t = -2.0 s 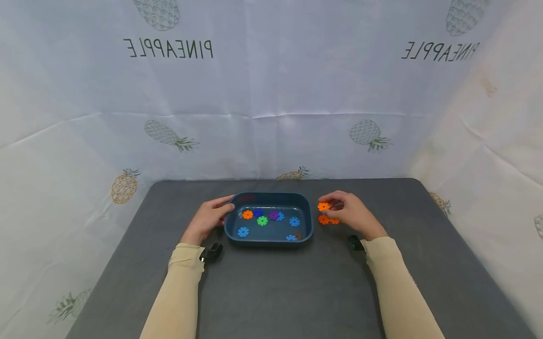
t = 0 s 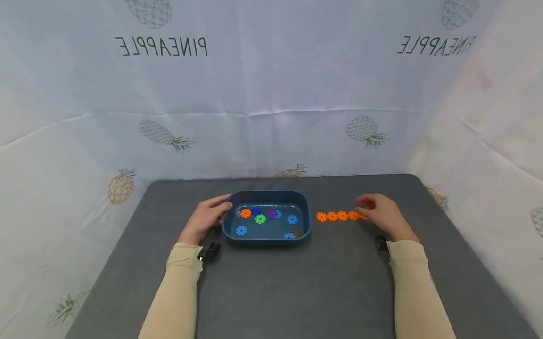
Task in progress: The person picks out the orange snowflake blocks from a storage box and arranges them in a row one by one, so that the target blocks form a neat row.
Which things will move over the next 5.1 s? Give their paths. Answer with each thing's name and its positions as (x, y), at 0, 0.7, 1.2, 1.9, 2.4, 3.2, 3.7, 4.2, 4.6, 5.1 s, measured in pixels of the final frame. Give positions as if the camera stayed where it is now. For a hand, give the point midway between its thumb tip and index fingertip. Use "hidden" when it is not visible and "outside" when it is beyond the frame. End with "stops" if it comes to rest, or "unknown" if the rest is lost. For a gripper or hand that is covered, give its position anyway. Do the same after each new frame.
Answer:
orange snowflake block: (245, 214) (245, 214) (245, 214) (244, 214) (243, 215) (248, 210) (263, 203) (304, 196) (339, 200) (369, 208)
right hand: (358, 208) (289, 191) (246, 209) (239, 218) (239, 220) (243, 216) (259, 207) (302, 198) (339, 203) (368, 211)

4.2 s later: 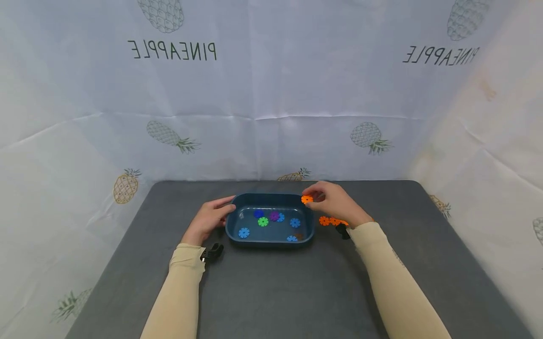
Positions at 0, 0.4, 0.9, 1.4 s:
orange snowflake block: (307, 200) (342, 205) (371, 213) (378, 218)
right hand: (305, 202) (342, 207) (371, 216) (378, 220)

